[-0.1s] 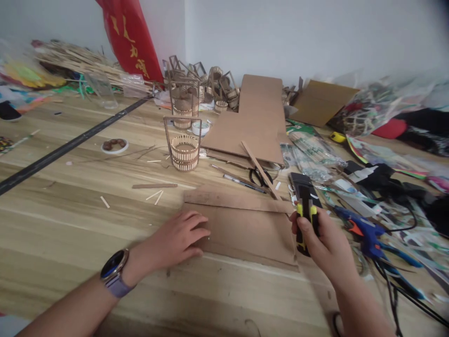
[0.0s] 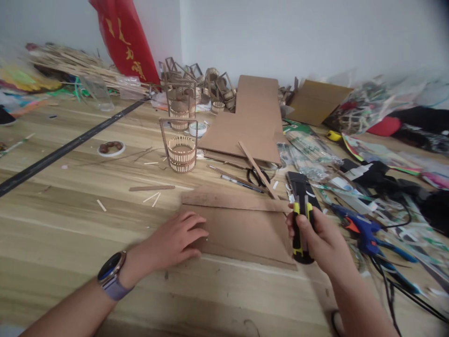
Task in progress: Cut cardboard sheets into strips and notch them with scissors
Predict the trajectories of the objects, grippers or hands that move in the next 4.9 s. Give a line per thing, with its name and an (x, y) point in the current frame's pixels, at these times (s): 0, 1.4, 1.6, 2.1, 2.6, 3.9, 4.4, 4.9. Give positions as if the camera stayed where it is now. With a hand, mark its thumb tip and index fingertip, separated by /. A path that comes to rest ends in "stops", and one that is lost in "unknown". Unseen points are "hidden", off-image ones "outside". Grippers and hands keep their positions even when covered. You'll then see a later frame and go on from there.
yellow and black utility knife: (302, 223) (260, 257) (260, 260) (260, 270) (229, 230) (213, 232) stops
left hand: (197, 252)/(206, 236) (205, 260)/(208, 218) (206, 260)/(209, 218) (206, 248)/(206, 214) (195, 216)/(198, 200) (215, 213)/(216, 197) (214, 212)/(216, 197) unknown
right hand: (294, 212)/(289, 212) (243, 239)/(240, 244) (246, 247)/(243, 247) (247, 264)/(232, 243) (229, 235)/(231, 238) (224, 236)/(219, 234) (234, 234)/(216, 228) (236, 233)/(220, 232)

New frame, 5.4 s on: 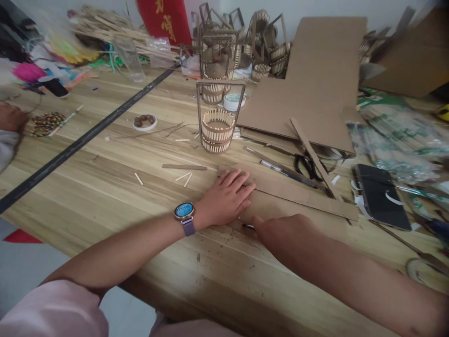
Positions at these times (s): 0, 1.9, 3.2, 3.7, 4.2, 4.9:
yellow and black utility knife: (250, 227) (285, 246) (321, 266) (332, 274) (333, 264) (295, 250)
right hand: (281, 240)/(261, 231) (318, 255)/(288, 245) (361, 274)/(325, 260) (373, 278)/(337, 266) (336, 266)/(317, 255) (307, 251)/(304, 253)

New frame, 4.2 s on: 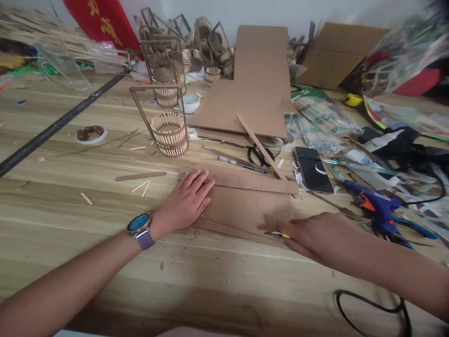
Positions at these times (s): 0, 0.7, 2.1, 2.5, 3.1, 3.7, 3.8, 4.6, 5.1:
yellow and black utility knife: (282, 235) (255, 232) (270, 236) (274, 239) (286, 242) (301, 246) (302, 247) (282, 243) (303, 249)
right hand: (283, 237)/(271, 232) (263, 230)/(261, 232) (281, 233)/(277, 235) (287, 234)/(281, 236) (307, 238)/(294, 240) (309, 244)/(309, 247) (309, 244)/(309, 248) (300, 237)/(287, 237) (312, 246)/(307, 248)

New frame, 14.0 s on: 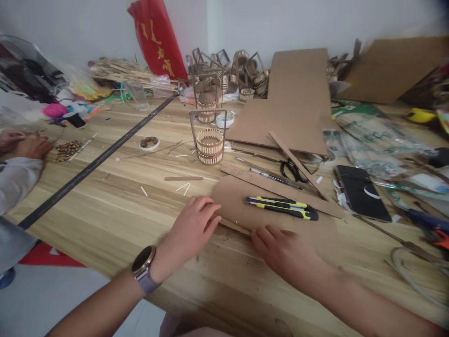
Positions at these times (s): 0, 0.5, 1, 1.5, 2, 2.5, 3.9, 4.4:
cardboard sheet with printed back: (274, 217) (272, 207) (295, 258) (271, 263) (271, 264) (323, 232) (248, 223) (257, 228)
black scissors: (291, 170) (291, 170) (291, 170) (291, 170) (291, 170) (291, 170) (314, 169) (346, 263)
narrow cardboard strip: (297, 164) (297, 164) (297, 164) (297, 164) (297, 164) (297, 164) (293, 149) (320, 160)
left hand: (217, 215)/(220, 207) (230, 202)/(231, 212) (235, 186)/(236, 192) (228, 202)/(227, 210) (227, 205)/(229, 212) (255, 209)/(257, 208) (234, 195)/(230, 194) (232, 193)/(237, 198)
right hand: (264, 240)/(259, 247) (308, 229)/(298, 231) (299, 199)/(295, 212) (269, 212)/(271, 221) (272, 214)/(270, 221) (429, 217)/(384, 217) (305, 169)/(306, 167) (310, 244)/(306, 239)

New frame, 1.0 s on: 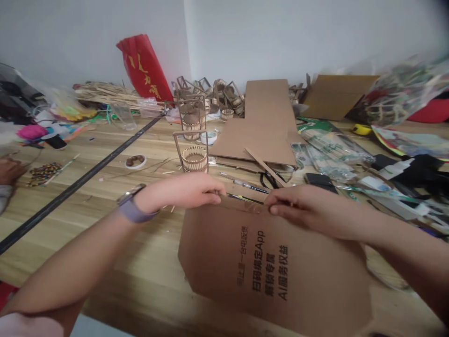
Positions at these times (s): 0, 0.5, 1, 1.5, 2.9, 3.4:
cardboard sheet with printed back: (274, 262) (258, 273) (258, 274) (285, 233) (232, 233) (240, 238)
black scissors: (269, 181) (269, 181) (269, 181) (269, 181) (287, 178) (315, 260)
narrow cardboard strip: (266, 168) (266, 168) (266, 168) (266, 168) (266, 162) (285, 171)
left hand: (217, 199)/(218, 205) (214, 215)/(214, 223) (213, 218)/(216, 225) (233, 219)/(237, 218) (217, 208)/(215, 207) (215, 206)/(221, 211)
right hand: (270, 206)/(270, 218) (253, 221)/(255, 230) (255, 223)/(254, 230) (333, 211)/(310, 215) (279, 179)/(281, 177) (285, 247)/(284, 243)

